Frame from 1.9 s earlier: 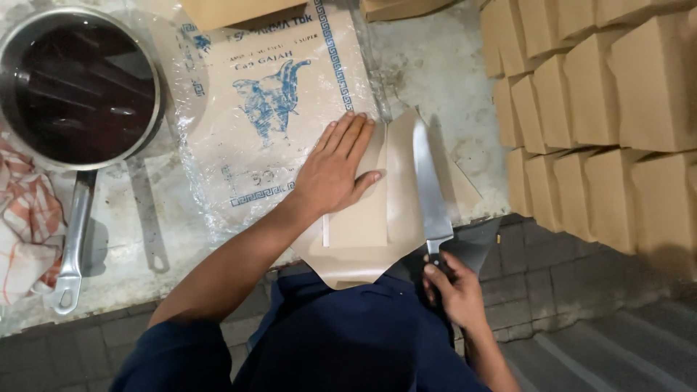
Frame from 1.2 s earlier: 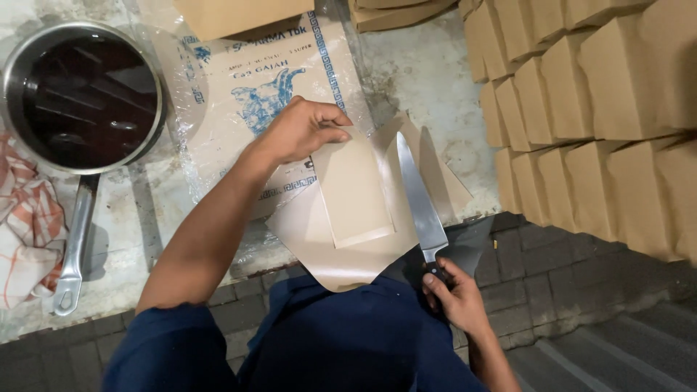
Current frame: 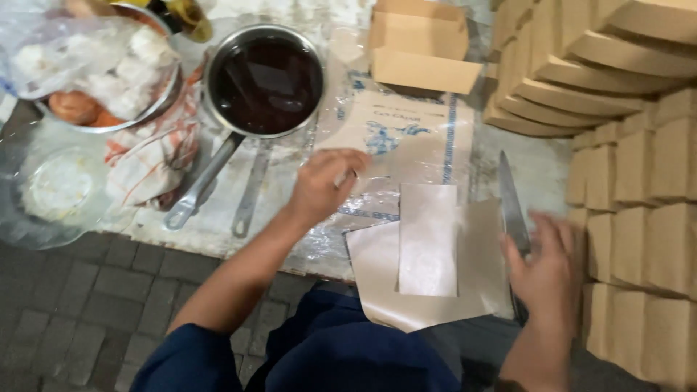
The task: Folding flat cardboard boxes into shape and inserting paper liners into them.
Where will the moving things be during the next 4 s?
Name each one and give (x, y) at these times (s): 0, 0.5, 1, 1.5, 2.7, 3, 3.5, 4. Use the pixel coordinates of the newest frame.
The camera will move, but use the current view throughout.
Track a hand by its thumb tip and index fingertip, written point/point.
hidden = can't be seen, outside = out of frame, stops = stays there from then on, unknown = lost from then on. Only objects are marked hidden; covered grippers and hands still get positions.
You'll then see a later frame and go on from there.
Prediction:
kraft clamshell box: (421, 46) (421, 59) (417, 149) (401, 175) (400, 182) (402, 187) (407, 186) (404, 193)
small rectangular paper liner: (365, 180) (369, 177) (361, 96) (414, 212) (405, 218) (402, 221) (407, 222) (412, 227)
left hand: (355, 168)/(362, 172) (330, 195)/(336, 204) (308, 118)/(298, 111) (375, 225)/(381, 227) (371, 242)/(364, 238) (367, 232)/(366, 226) (375, 221)/(372, 211) (367, 190)/(357, 152)
right hand: (505, 237)/(526, 212) (451, 101)/(455, 81) (451, 218)/(453, 214) (442, 247)/(445, 240) (420, 239)/(430, 225) (434, 242)/(441, 220) (435, 245)/(441, 214) (445, 265)/(479, 217)

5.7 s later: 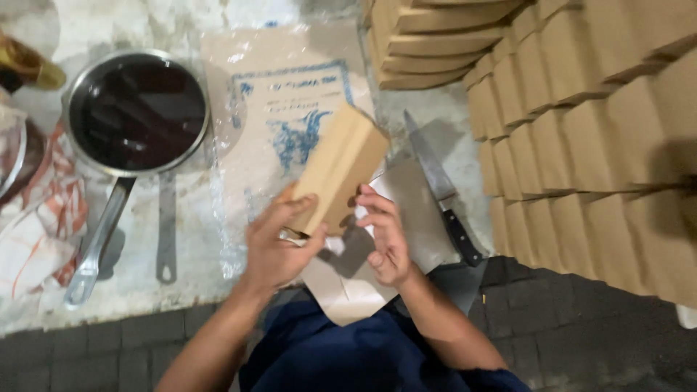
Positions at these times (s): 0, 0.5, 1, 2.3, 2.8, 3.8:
kraft clamshell box: (338, 172) outside hidden outside outside hidden
kraft clamshell box: hidden hidden hidden hidden outside (420, 295)
small rectangular paper liner: (357, 267) (357, 267) (357, 267) (356, 187) (353, 200) hidden
left hand: (325, 224)/(312, 200) outside (386, 119)/(381, 117) outside outside (395, 319)/(411, 282)
right hand: (374, 260)/(358, 223) (388, 276)/(386, 270) (392, 268)/(398, 260) (371, 202)/(370, 188) (370, 217)/(396, 186) (417, 315)/(468, 252)

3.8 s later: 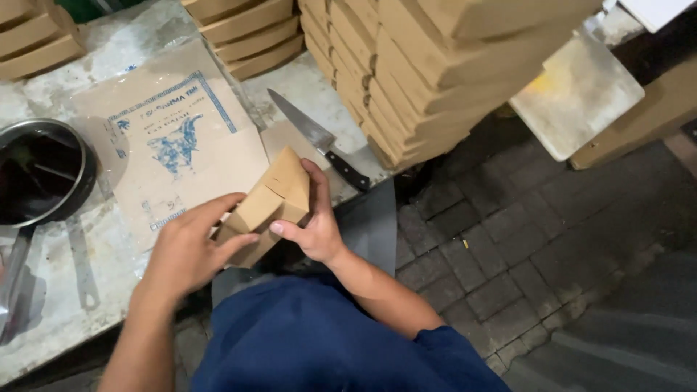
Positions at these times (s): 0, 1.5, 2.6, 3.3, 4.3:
kraft clamshell box: (267, 209) (288, 275) (104, 119) (162, 134) (132, 107)
small rectangular paper liner: hidden hidden (239, 205) (273, 87) (225, 170)
left hand: (250, 237)/(241, 195) (215, 219)/(170, 173) (99, 151)/(82, 136) (167, 161)/(144, 148) (167, 181)/(162, 173)
right hand: (273, 229)/(306, 161) (321, 284)/(296, 209) (247, 202)/(249, 171) (306, 150)/(288, 79) (278, 165)/(282, 140)

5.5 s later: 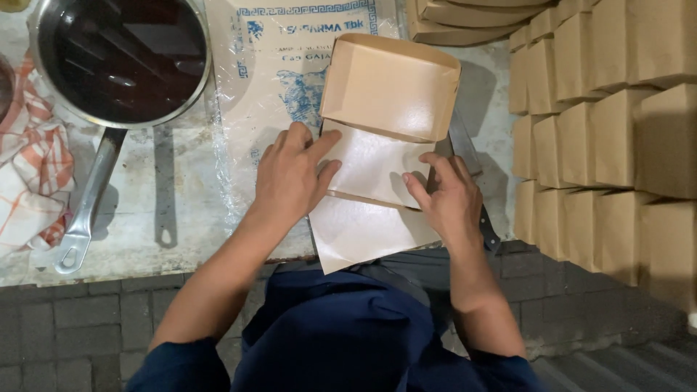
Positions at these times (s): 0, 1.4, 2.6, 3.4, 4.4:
kraft clamshell box: (387, 128) (389, 125) (409, 151) (434, 185) (410, 167)
small rectangular paper liner: (376, 167) (377, 166) (388, 174) hidden hidden
left hand: (333, 164)/(334, 137) (349, 164)/(346, 134) (332, 158)/(336, 105) (362, 235)/(379, 185) (384, 223)/(369, 175)
right hand: (406, 177)/(424, 161) (427, 182)/(422, 136) (421, 184)/(441, 136) (423, 171)/(475, 137) (401, 226)/(409, 174)

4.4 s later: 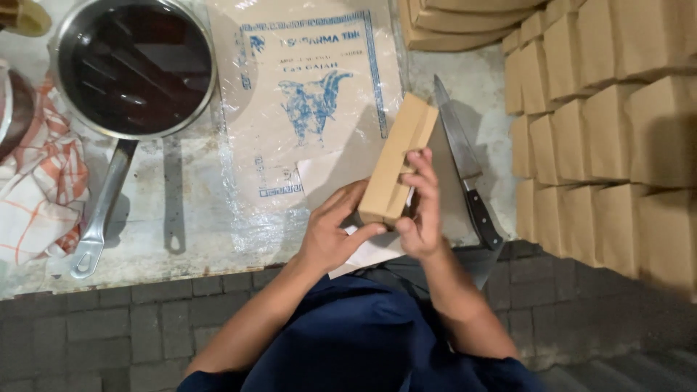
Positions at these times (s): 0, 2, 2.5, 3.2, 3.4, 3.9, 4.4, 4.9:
large brown paper sheet: (365, 201) (365, 201) (390, 200) (340, 224) (300, 188) (375, 152) (357, 135) (348, 115)
left hand: (384, 223)/(367, 177) (356, 26)/outside (316, 272)/(359, 221) (278, 257)/(284, 247) (237, 233)/(247, 226) (365, 241)/(364, 230) (315, 198)/(306, 200) (306, 178)/(290, 154)
right hand: (400, 225)/(405, 174) (416, 219)/(413, 208) (401, 269)/(406, 230) (379, 293)/(393, 229) (411, 255)/(428, 204) (420, 228)/(420, 190) (408, 179)/(407, 178) (400, 162)/(419, 177)

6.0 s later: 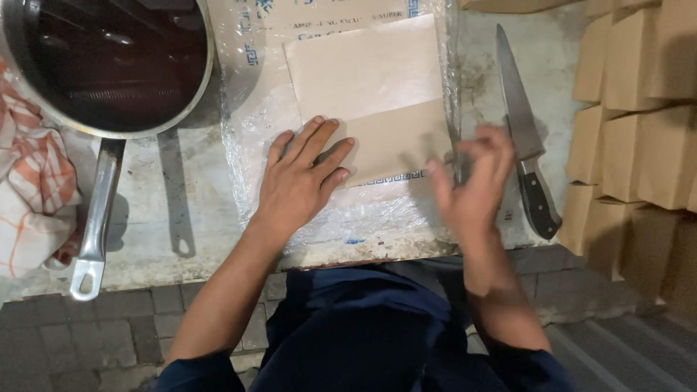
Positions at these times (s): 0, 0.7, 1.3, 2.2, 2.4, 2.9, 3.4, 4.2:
black-handled chef's knife: (526, 135) (526, 135) (526, 135) (526, 135) (526, 135) (526, 135) (519, 160) (446, 243)
large brown paper sheet: (368, 103) (369, 98) (365, 92) (363, 94) (362, 98) (344, 111) stops
left hand: (351, 170)/(355, 143) (346, 163)/(355, 135) (343, 156)/(348, 131) (349, 175)/(345, 121) (338, 185)/(337, 125) (393, 209)/(359, 152) (374, 198)/(368, 153) (374, 181)/(369, 158)
right hand: (423, 164)/(451, 147) (354, 221)/(363, 169) (352, 213)/(361, 163) (362, 207)/(365, 159) (410, 192)/(405, 156) (499, 199)/(544, 171) (516, 222)/(527, 204) (466, 304)/(475, 282)

